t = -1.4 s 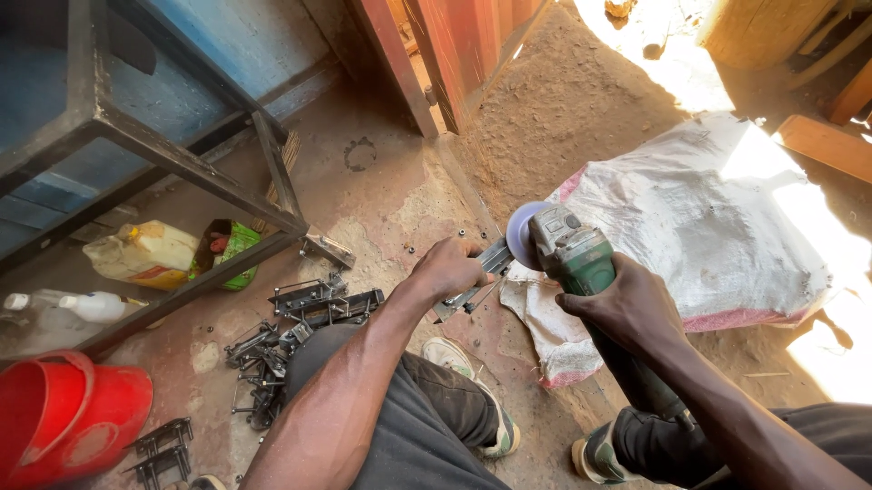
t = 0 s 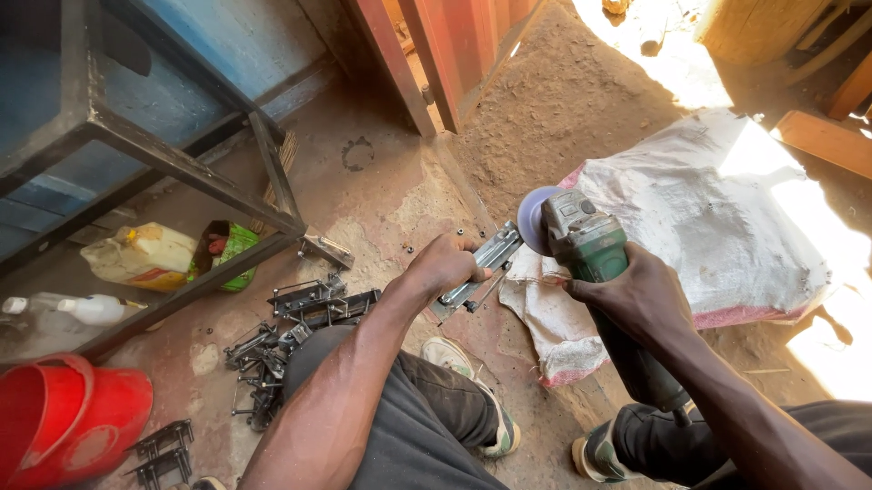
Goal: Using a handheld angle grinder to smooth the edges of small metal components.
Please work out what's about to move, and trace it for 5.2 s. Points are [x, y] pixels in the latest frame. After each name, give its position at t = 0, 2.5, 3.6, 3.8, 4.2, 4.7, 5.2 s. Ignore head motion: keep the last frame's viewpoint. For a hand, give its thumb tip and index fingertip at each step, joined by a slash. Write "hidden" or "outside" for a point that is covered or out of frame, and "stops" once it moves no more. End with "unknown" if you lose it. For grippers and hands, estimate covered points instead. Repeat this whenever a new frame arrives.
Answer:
green angle grinder: [597, 261] outside [862, 212] [867, 210] [854, 210] [812, 205] [790, 207]
white woven sack: [688, 231] [690, 199] [656, 226] [659, 221] [651, 219] [637, 232] [633, 257]
left hand: [483, 280]/[484, 266] [688, 259]/[681, 261] [614, 273]/[612, 271] [609, 280]/[607, 278] [598, 299]/[596, 295] [589, 320]/[587, 313] [525, 344]/[523, 335]
right hand: [552, 282]/[601, 265] [849, 227]/outside [806, 212]/[837, 227] [809, 210]/[835, 221] [795, 216]/[821, 229] [755, 210]/[790, 221] [740, 212]/[772, 216]

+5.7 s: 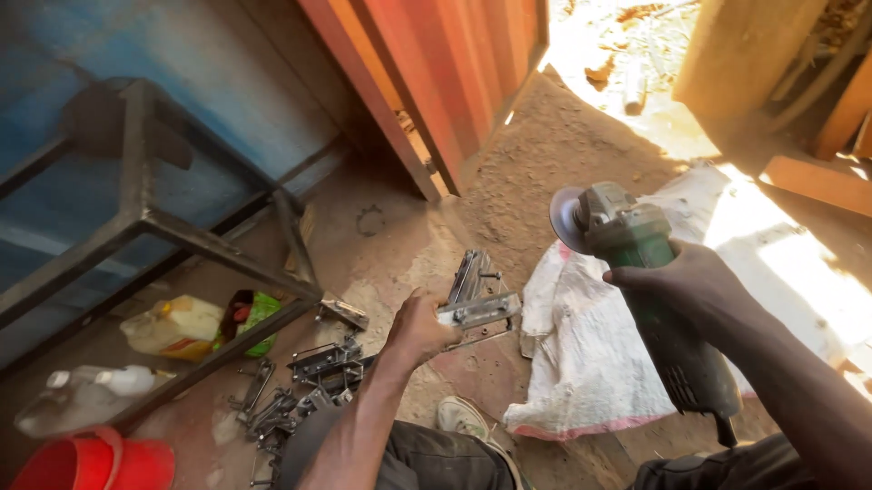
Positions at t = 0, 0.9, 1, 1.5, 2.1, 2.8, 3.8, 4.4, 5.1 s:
green angle grinder: [640, 259] [595, 292] [594, 290] [599, 281] [590, 283] [580, 287] [554, 305] [548, 320] [550, 318]
metal bracket with bolts: [480, 312] [398, 213] [395, 208] [407, 217] [395, 227] [420, 229] [458, 289] [459, 296] [452, 285]
metal bracket with bolts: [469, 276] [415, 224] [413, 215] [420, 238] [400, 248] hidden [403, 257] stops
left hand: [457, 340]/[449, 307] [387, 233]/[399, 228] [386, 226]/[398, 220] [399, 239]/[392, 232] [393, 262]/[385, 261] [424, 267]/[408, 253] [461, 315]/[442, 295] [451, 294]/[443, 293] [441, 271]/[441, 276]
right hand: [607, 278]/[631, 274] [563, 305]/[582, 309] [565, 307]/[584, 309] [568, 297]/[586, 297] [562, 299]/[578, 301] [551, 304]/[570, 305] [529, 324]/[551, 319] [520, 340]/[544, 329] [520, 337]/[545, 330]

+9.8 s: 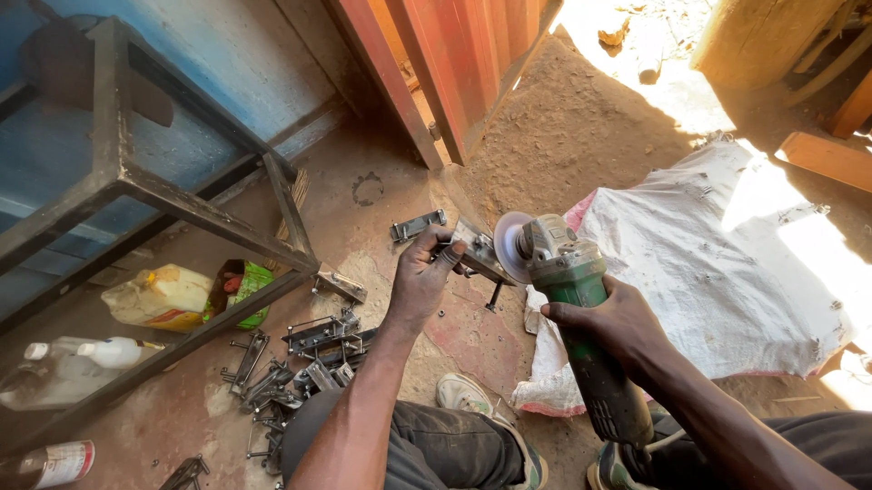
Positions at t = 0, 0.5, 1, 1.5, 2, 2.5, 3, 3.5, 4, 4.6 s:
metal bracket with bolts: [481, 255] [477, 250] [477, 247] [470, 243] [464, 234] [471, 243] [470, 243] [468, 237] stops
left hand: [462, 241]/[461, 246] [458, 238]/[458, 244] [450, 234]/[452, 240] [441, 231]/[443, 238] [428, 226]/[431, 232] [441, 231]/[444, 237] [435, 231]/[438, 238] [431, 226]/[433, 234] [427, 227]/[430, 235] [423, 224]/[426, 234]

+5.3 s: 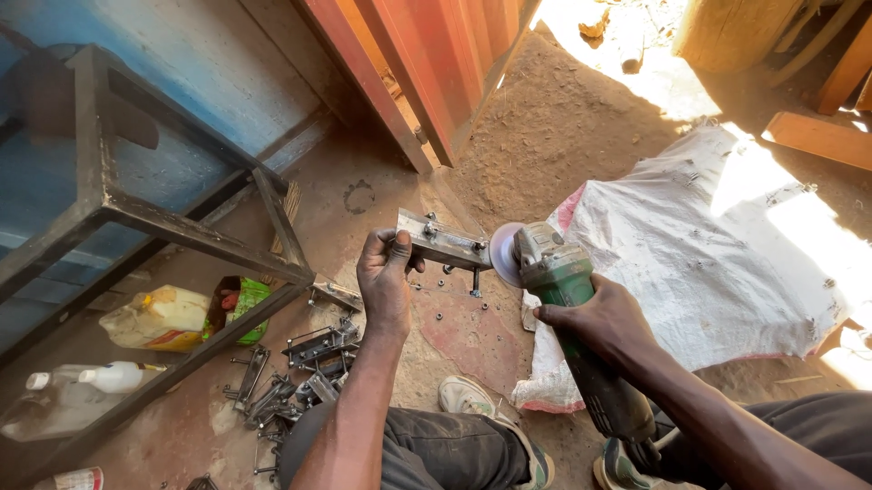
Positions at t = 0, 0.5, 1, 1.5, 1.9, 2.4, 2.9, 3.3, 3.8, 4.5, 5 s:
green angle grinder: [565, 290] [563, 295] [560, 296] [560, 296] [560, 296] [563, 295] [568, 289] [582, 284] [578, 282] [585, 271] [584, 273]
metal bracket with bolts: [444, 242] [441, 238] [443, 240] [443, 239] [443, 240] [445, 240] [448, 244] [429, 283] [453, 279] [449, 264] [440, 275]
left hand: [403, 231]/[408, 241] [405, 229]/[409, 238] [409, 228]/[413, 238] [407, 229]/[411, 238] [408, 229]/[412, 239] [408, 228]/[413, 238] [406, 227]/[411, 238] [439, 266]/[425, 264] [417, 252]/[419, 254] [396, 250]/[407, 259] [460, 281]/[424, 261]
right hand: [533, 310]/[563, 300] [532, 315]/[561, 304] [532, 317]/[560, 306] [531, 319]/[559, 308] [532, 322]/[559, 310] [533, 317]/[560, 306] [535, 311]/[566, 304] [546, 303]/[576, 299] [546, 303]/[576, 299] [555, 294]/[585, 289] [550, 297]/[579, 292]

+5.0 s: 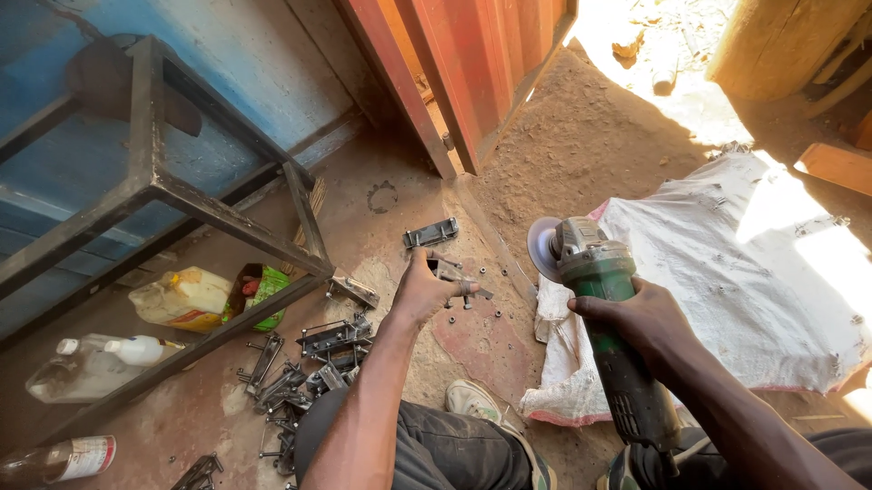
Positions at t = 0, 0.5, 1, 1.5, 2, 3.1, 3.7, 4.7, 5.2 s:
green angle grinder: [604, 286] [603, 288] [602, 289] [599, 289] [592, 296] [570, 313] stops
metal bracket with bolts: [459, 278] [465, 277] [438, 259] [445, 268] [456, 300] [477, 288] [485, 288] [491, 296] [490, 294]
left hand: [479, 284]/[445, 263] [449, 274]/[448, 259] [412, 247]/[406, 225] [420, 254]/[428, 245] [428, 283]/[447, 275] [461, 278]/[467, 274] [468, 275]/[472, 270] [477, 281]/[482, 273] [475, 279]/[479, 273]
right hand: [569, 306]/[597, 305] [569, 309]/[597, 307] [567, 310]/[596, 308] [569, 304]/[591, 310] [561, 316]/[591, 312] [542, 334]/[566, 327] stops

